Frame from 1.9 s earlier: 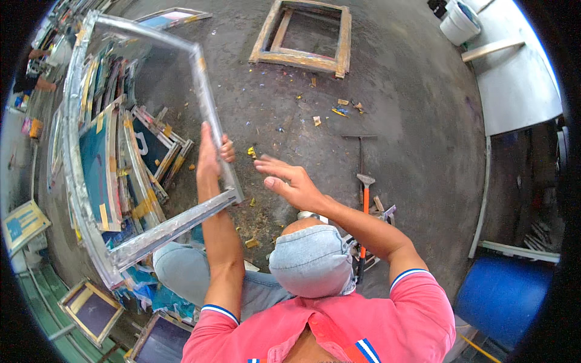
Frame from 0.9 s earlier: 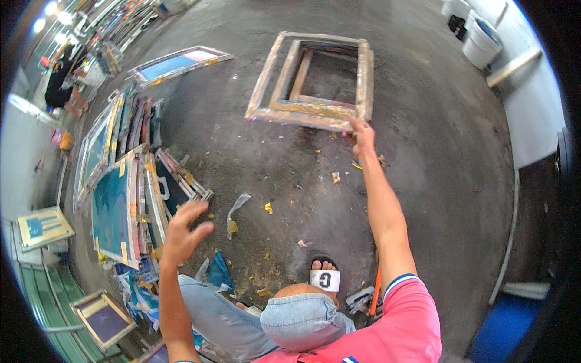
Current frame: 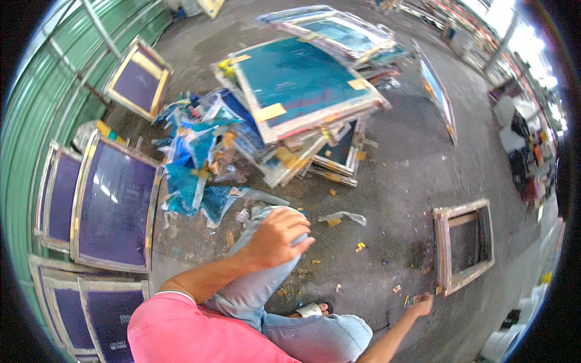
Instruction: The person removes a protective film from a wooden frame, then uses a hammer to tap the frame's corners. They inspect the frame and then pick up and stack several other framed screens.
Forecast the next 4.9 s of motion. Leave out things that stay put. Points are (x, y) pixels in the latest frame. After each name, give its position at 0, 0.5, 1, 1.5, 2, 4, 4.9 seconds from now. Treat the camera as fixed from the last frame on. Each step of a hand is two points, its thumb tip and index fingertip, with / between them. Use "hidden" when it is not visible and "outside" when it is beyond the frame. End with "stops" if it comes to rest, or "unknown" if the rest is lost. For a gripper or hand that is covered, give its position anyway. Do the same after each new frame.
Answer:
stack of taped teal and blue screens: (295, 91) (295, 91) (295, 91) (295, 91) (295, 82) (285, 99) (291, 96)
left hand: (308, 243)/(306, 233) (287, 257)/(285, 244) (286, 249)/(284, 238) (286, 249)/(283, 239) (277, 257)/(276, 249) (227, 131)/(229, 129) (227, 127)/(227, 133)
right hand: (426, 293)/(423, 292) (339, 257)/(340, 250) (327, 217)/(327, 209) (277, 141)/(266, 120) (294, 68)/(286, 38) (319, 84)/(314, 89) (299, 105)/(305, 111)

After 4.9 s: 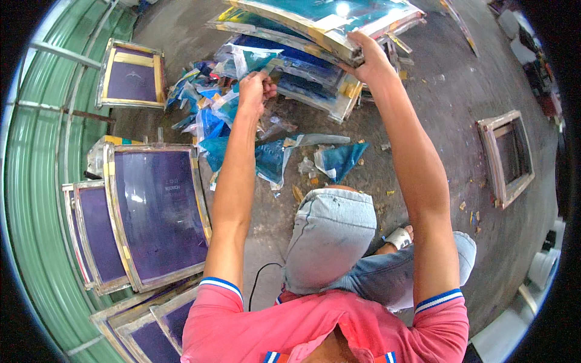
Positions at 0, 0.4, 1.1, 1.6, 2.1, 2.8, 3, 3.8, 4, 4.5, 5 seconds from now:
stack of taped teal and blue screens: (318, 27) (307, 47) (312, 50) (297, 31) (292, 3) (314, 4) outside outside outside outside outside
left hand: (265, 72)/(267, 78) (272, 86)/(274, 93) (270, 86)/(272, 93) (242, 16)/(244, 20) outside/(232, 3) (216, 16)/(217, 18) (212, 4)/(216, 6) outside outside outside outside
right hand: (349, 29)/(352, 35) outside outside outside (340, 93)/(351, 96) (323, 68)/(325, 80) (329, 38)/(327, 46) (342, 32)/(336, 42) (338, 36)/(334, 46) (324, 36)/(332, 42) (295, 136)/(294, 136)

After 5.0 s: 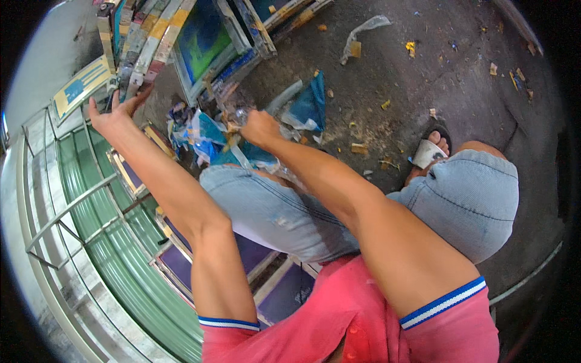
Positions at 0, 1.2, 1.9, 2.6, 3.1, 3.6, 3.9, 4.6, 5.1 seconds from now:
stack of taped teal and blue screens: (145, 41) (154, 28) (136, 37) (155, 32) (152, 32) (132, 42) (129, 46) (150, 42) (174, 45)
green and blue screen with white handles: (204, 41) (236, 33) hidden hidden hidden hidden hidden (279, 81) (452, 36)
left hand: (91, 98)/(115, 93) (110, 88)/(133, 93) (154, 84)/(153, 85) (180, 87)/(185, 80) (179, 94)/(181, 84) (168, 90)/(169, 80) (155, 90)/(154, 78) (163, 93)/(164, 79) (191, 98)/(194, 87)
right hand: (245, 126)/(249, 123) (235, 39)/(250, 33) (221, 57)/(219, 54) (236, 35)/(231, 36) (242, 36)/(238, 42) (252, 36)/(247, 40) (259, 45)/(252, 40) (344, 14)/(335, 12) unknown

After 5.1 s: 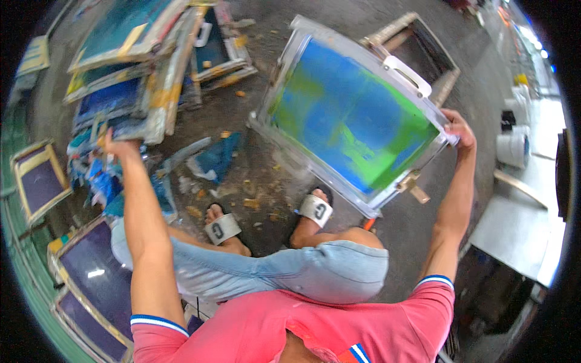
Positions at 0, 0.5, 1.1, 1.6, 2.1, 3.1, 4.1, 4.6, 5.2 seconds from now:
stack of taped teal and blue screens: (127, 64) (151, 50) (137, 65) stops
green and blue screen with white handles: (350, 118) (365, 96) (345, 88) (354, 86) (376, 72) (352, 68) (354, 55) (352, 51) (347, 54)
left hand: (111, 124)/(115, 114) (119, 138)/(125, 133) (228, 104)/(249, 117) (255, 68)/(271, 83) (271, 48)/(286, 65) (235, 53)/(255, 67) (243, 54)/(261, 69) (240, 56)/(259, 68) (238, 63)/(259, 72)
right hand: (446, 129)/(435, 111) (394, 183)/(394, 167) (399, 173)/(395, 152) (420, 179)/(418, 155) (444, 163)/(450, 162) (428, 159)/(441, 161) (435, 159)/(445, 153) stops

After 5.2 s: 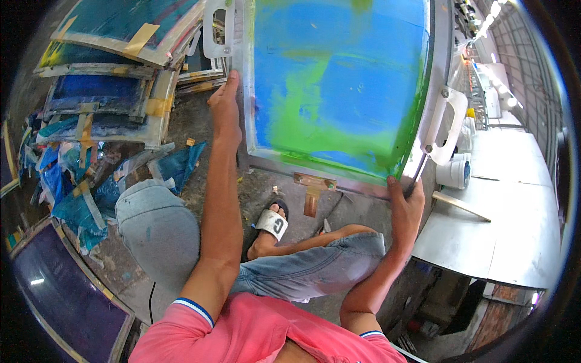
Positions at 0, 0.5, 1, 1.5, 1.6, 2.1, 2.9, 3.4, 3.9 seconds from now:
green and blue screen with white handles: (336, 86) (338, 80) (331, 3) (111, 27) (111, 21) (123, 10) (123, 5) stops
left hand: (234, 72)/(248, 85) (237, 74)/(247, 90) (266, 108)/(240, 43) (90, 117)/(82, 107) (90, 94)/(87, 92) (106, 58)/(108, 86) (171, 281)/(155, 269) (264, 219)/(218, 214) (258, 102)/(261, 135)
right hand: (394, 178)/(400, 173) (397, 174)/(405, 168) (413, 93)/(413, 92) (299, 57)/(291, 57) (291, 70)/(283, 71) (264, 149)/(262, 151) (343, 276)/(340, 280) (418, 175)/(411, 177) outside/(336, 7)

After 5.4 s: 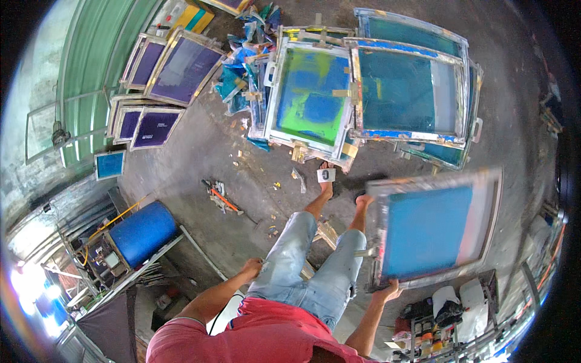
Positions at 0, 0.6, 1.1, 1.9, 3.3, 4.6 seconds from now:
blue screen with pink band: (434, 229) (269, 106) (307, 91) (285, 45) hidden hidden
teal screen with blue-edged frame: (407, 93) (407, 93) (407, 93) (355, 90) (303, 102) (303, 102)
teal screen with arched white lettering: (410, 34) (410, 34) (410, 34) (410, 34) (403, 82) (282, 92)
left hand: (261, 266)/(263, 264) (236, 177)/(246, 180) (264, 151)/(267, 151) (332, 246)/(328, 237) (323, 245)/(321, 239) (329, 243)/(326, 239)
right hand: (394, 278)/(397, 276) (317, 152)/(327, 144) (359, 154)/(363, 160) (363, 159)/(374, 153) (401, 154)/(406, 155) (444, 168)/(454, 173)

